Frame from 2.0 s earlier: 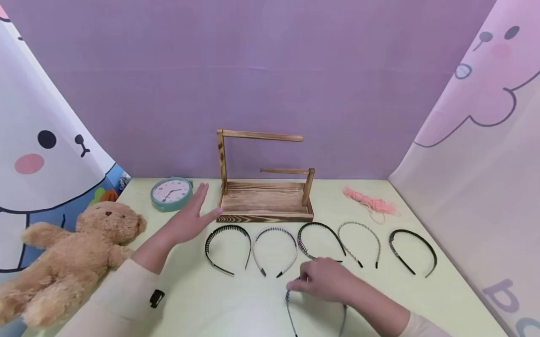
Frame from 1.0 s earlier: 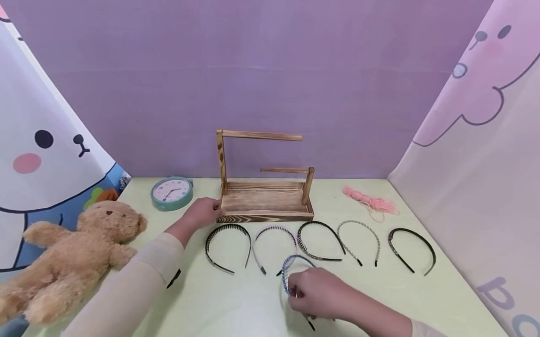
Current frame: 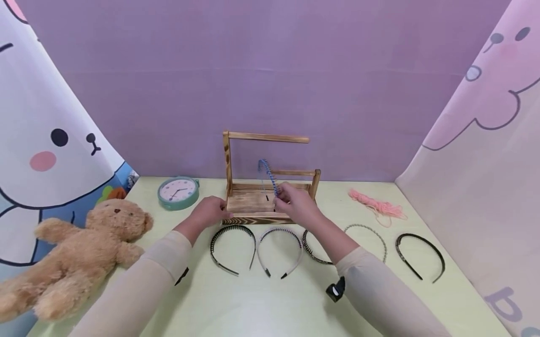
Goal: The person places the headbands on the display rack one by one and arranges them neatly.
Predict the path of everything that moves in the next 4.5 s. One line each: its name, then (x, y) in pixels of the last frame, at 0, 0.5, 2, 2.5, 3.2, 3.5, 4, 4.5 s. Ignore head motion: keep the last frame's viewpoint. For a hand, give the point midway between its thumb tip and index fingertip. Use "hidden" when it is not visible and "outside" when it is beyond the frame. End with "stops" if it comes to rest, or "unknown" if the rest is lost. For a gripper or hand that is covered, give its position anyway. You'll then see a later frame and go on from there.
blue beaded headband: (268, 180) (291, 180) (310, 185) stops
pale pink headband: (280, 251) (280, 251) (280, 251) (280, 251) (280, 249) (275, 240) (264, 194) (272, 179)
right hand: (272, 199) (291, 197) (315, 207) (269, 241) (261, 257) (265, 241) (265, 206) (272, 196)

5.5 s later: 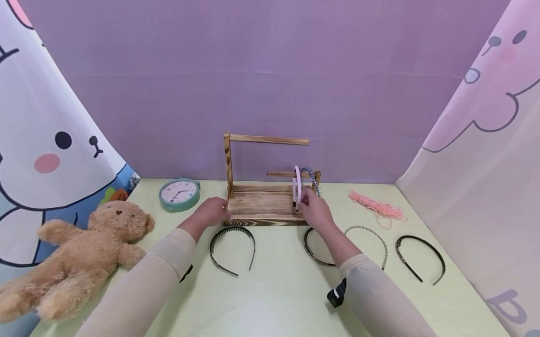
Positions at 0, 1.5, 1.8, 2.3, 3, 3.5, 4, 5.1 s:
black headband with pale beads: (322, 247) (305, 252) (286, 239) (263, 196) (282, 187) stops
right hand: (297, 202) (295, 266) (280, 248) (266, 203) (279, 190) (284, 190) (299, 200) (345, 245)

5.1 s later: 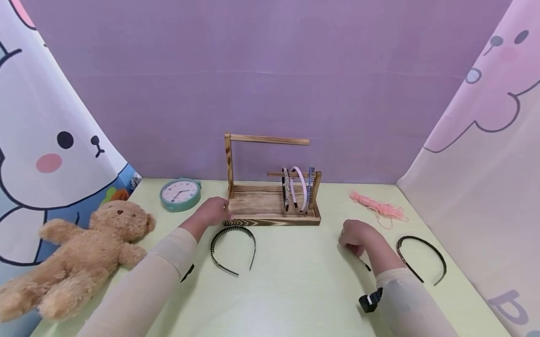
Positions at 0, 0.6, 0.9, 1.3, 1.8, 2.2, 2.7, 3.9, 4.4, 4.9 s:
thin gold headband: (359, 246) (351, 231) (340, 219) (344, 193) (342, 158) (327, 140) (299, 136) (242, 154) (236, 155) (237, 155)
right hand: (346, 245) (344, 230) (347, 215) (357, 193) (353, 164) (335, 147) (306, 143) (243, 163) (238, 166) (248, 174)

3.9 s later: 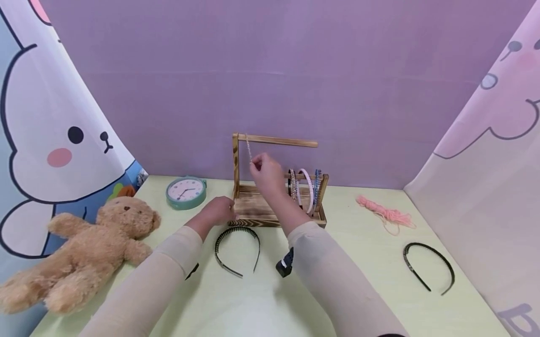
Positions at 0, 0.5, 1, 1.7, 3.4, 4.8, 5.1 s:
black headband with purple beads: (429, 267) (429, 267) (429, 267) (429, 267) (408, 257) (362, 161) (346, 148)
right hand: (249, 164) (245, 166) (255, 175) (334, 178) (404, 255) (366, 172) (349, 159)

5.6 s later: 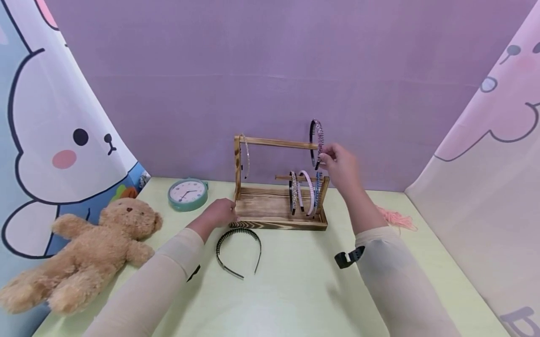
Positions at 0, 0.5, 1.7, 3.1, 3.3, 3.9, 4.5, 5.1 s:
black headband with purple beads: (316, 143) (282, 146) (259, 158) stops
black toothed rhinestone headband: (239, 252) (239, 252) (239, 252) (239, 252) (240, 249) (245, 239) (273, 190) (324, 139)
right hand: (319, 154) (286, 156) (265, 167) (225, 272) (228, 273) (247, 252) (280, 210) (328, 164)

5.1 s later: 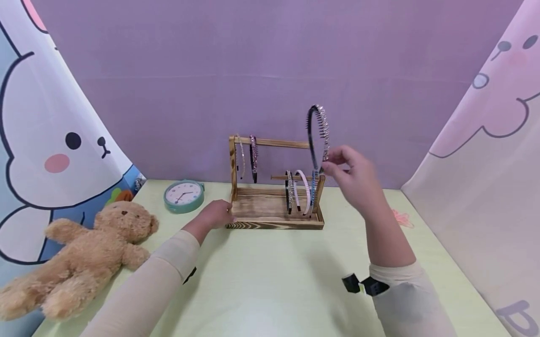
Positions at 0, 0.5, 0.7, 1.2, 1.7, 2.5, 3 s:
black toothed rhinestone headband: (318, 139) (332, 135) (323, 136) (287, 142) (275, 151) stops
right hand: (322, 163) (329, 153) (321, 152) (286, 157) (274, 165) stops

